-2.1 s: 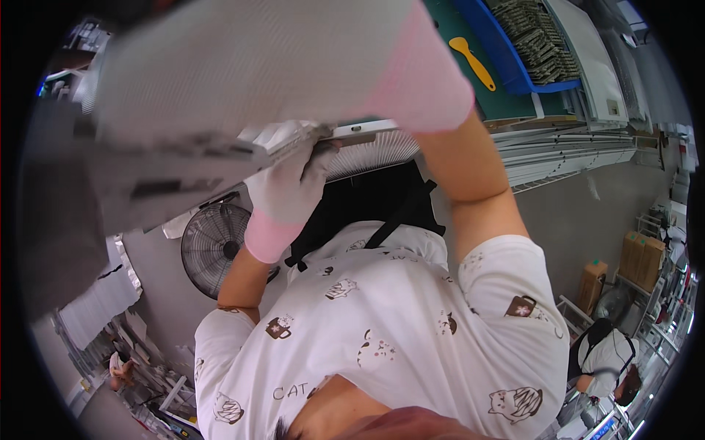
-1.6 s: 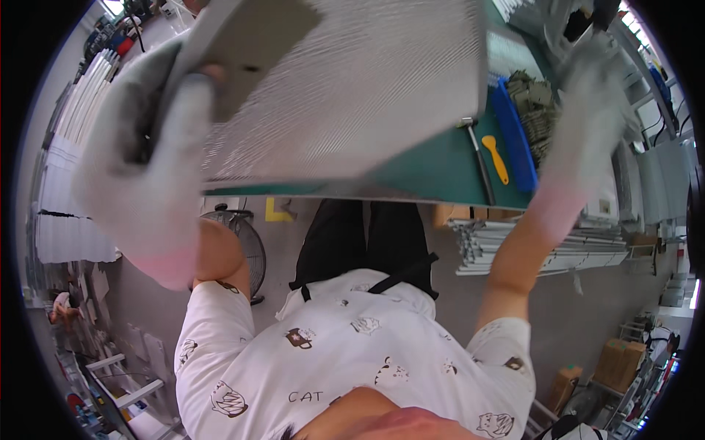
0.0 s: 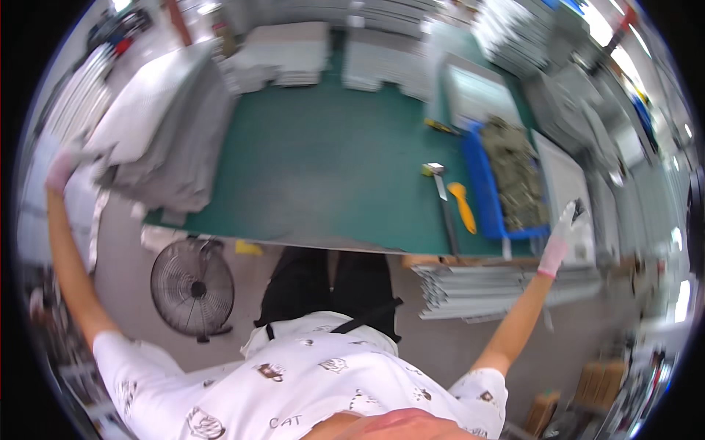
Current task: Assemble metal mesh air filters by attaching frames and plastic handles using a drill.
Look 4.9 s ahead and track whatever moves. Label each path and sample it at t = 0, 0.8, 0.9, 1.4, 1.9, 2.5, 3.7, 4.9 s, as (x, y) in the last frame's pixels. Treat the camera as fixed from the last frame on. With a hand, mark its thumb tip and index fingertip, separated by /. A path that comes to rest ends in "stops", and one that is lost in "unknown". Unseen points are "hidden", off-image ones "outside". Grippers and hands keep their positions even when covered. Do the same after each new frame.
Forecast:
notched metal mesh sheet: (149, 110) (142, 137) (152, 128) (149, 121) (145, 106) (323, 150) (333, 175) (338, 173)
flimsy metal mesh sheet: (281, 46) (255, 50) (266, 12) (335, 2) (389, 90) (514, 106) hidden hidden
left hand: (96, 152)/(91, 130) (88, 192)/(84, 168) (90, 179)/(86, 157) (91, 170)/(80, 149) (86, 158)/(78, 142) (235, 201)/(202, 152) (294, 158)/(287, 146) (298, 185)/(281, 149)
right hand: (571, 204)/(576, 201) (291, 29)/(297, 31) (315, 3)/(318, 4) (387, 44)/(386, 20) (475, 146)/(469, 112) (518, 156)/(515, 129) (396, 192)/(396, 178) (379, 224)/(391, 199)

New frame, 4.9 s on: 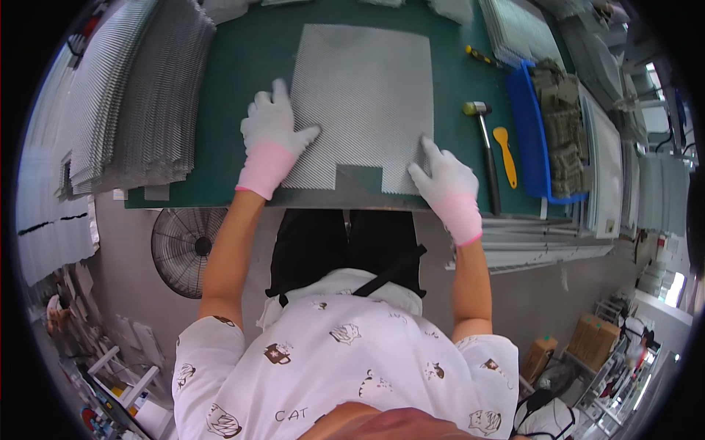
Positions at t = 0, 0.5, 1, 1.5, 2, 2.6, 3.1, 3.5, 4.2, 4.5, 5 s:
fine notched metal mesh sheet: outside outside outside outside (369, 95) (364, 119) (362, 106) stops
left hand: (312, 123)/(287, 80) (328, 138)/(344, 113) (333, 138)/(343, 115) (328, 123)/(320, 95) (300, 101)/(294, 96) (307, 122)/(289, 100) (307, 121)/(289, 78) (322, 135)/(338, 122) stops
right hand: (414, 171)/(428, 141) outside outside outside (444, 121)/(456, 105) (418, 144)/(438, 127) (416, 151)/(427, 127) outside outside outside outside

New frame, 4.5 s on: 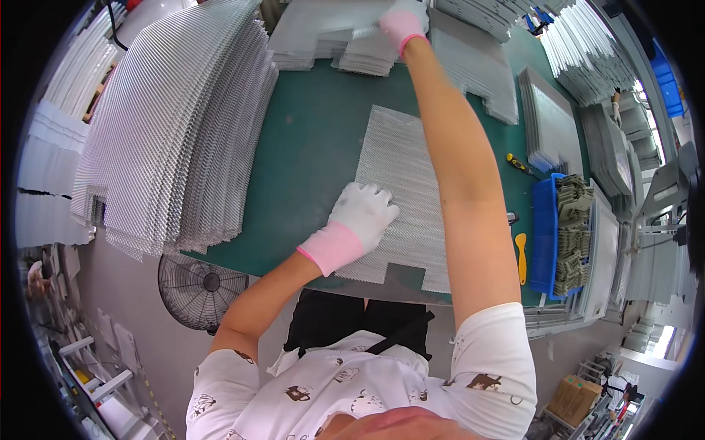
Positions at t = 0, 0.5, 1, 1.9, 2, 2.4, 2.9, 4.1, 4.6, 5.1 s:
notched metal mesh sheet: (336, 22) (335, 25) (342, 20) (424, 198) (451, 253) (429, 234) (417, 221) (419, 206) stops
left hand: (376, 220)/(389, 214) (379, 220)/(391, 215) (379, 218)/(390, 214) (306, 149)/(329, 134) (337, 166)/(351, 151) (374, 201)/(375, 177) (367, 200)/(352, 161) (367, 207)/(388, 190) (370, 211)/(387, 195) (392, 193)/(393, 181)
right hand: (385, 11)/(398, 10) (371, 33)/(383, 29) (360, 58)/(369, 47) (500, 257)/(516, 234) (520, 260)/(522, 226) (494, 246)/(489, 232) (472, 242)/(473, 236) (463, 241)/(468, 233) (540, 130)/(557, 139) (552, 130)/(548, 128)

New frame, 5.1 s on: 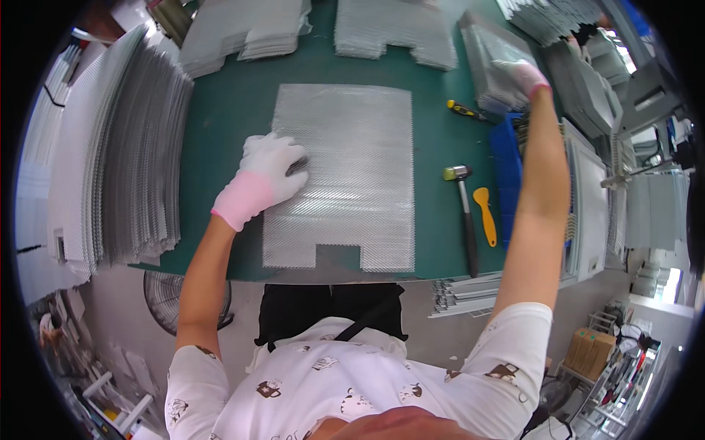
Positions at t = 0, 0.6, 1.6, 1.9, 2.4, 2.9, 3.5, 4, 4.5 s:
coarse notched metal mesh sheet: (501, 60) (501, 60) (501, 60) (488, 56) (537, 37) (341, 127) (331, 183) stops
left hand: (299, 173)/(301, 159) (294, 173)/(290, 165) (295, 170)/(290, 163) (294, 170)/(287, 164) (297, 161)/(291, 159) (244, 165)/(246, 135) (277, 202)/(251, 172) stops
right hand: (493, 67)/(490, 66) (476, 77)/(499, 81) (498, 55)/(517, 70) (486, 61)/(507, 75) (521, 37)/(544, 57) (436, 183)/(493, 161) (409, 198)/(417, 178) (403, 198)/(410, 180) (339, 254)/(350, 208)

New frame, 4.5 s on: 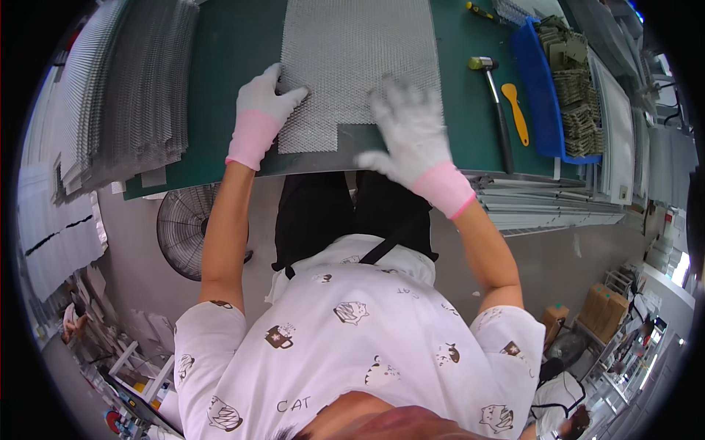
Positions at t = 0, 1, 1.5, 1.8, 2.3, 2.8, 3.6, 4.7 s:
coarse notched metal mesh sheet: (359, 66) (364, 64) (370, 103) (372, 115) (370, 120) (371, 121) (374, 104) (380, 132)
olive plastic handle: hidden hidden (503, 159) (398, 203) (391, 190) (389, 186) (389, 194) (404, 206)
left hand: (303, 91)/(275, 67) (305, 123)/(326, 92) (341, 159)/(349, 112) (366, 223)/(361, 218) (351, 184)/(357, 184) (351, 187)/(356, 185) (409, 170)/(405, 159) (379, 155)/(393, 122)
right hand: (371, 143)/(383, 93) (581, 44)/(578, 32) (504, 169)/(508, 142) (407, 201)/(401, 196) (402, 188)/(395, 183) (398, 185)/(392, 180) (393, 187)/(386, 185) (409, 200)/(397, 201)

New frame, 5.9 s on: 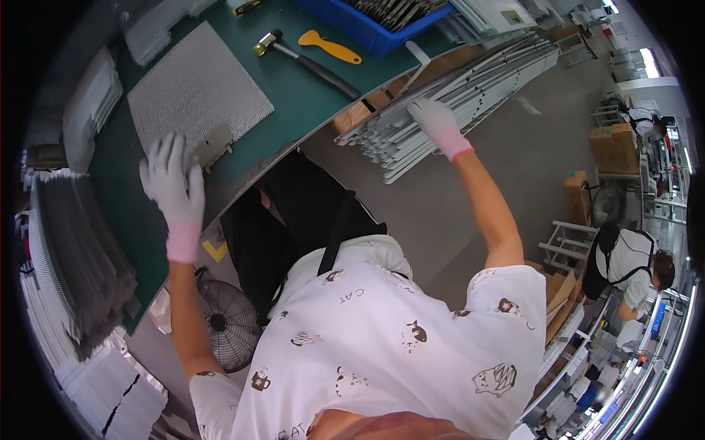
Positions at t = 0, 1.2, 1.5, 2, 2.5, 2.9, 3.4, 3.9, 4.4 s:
coarse notched metal mesh sheet: (198, 101) (186, 114) (186, 114) (186, 114) (186, 114) (186, 114) (183, 121) stops
long aluminium frame strip: hidden (135, 402) (313, 283) (331, 282) stops
right hand: (421, 116)/(414, 109) (588, 42)/(560, 6) outside (271, 92)/(280, 91) (280, 80)/(281, 76) (279, 85)/(279, 80) (271, 89)/(274, 82) (269, 76)/(272, 89) (267, 87)/(269, 90)

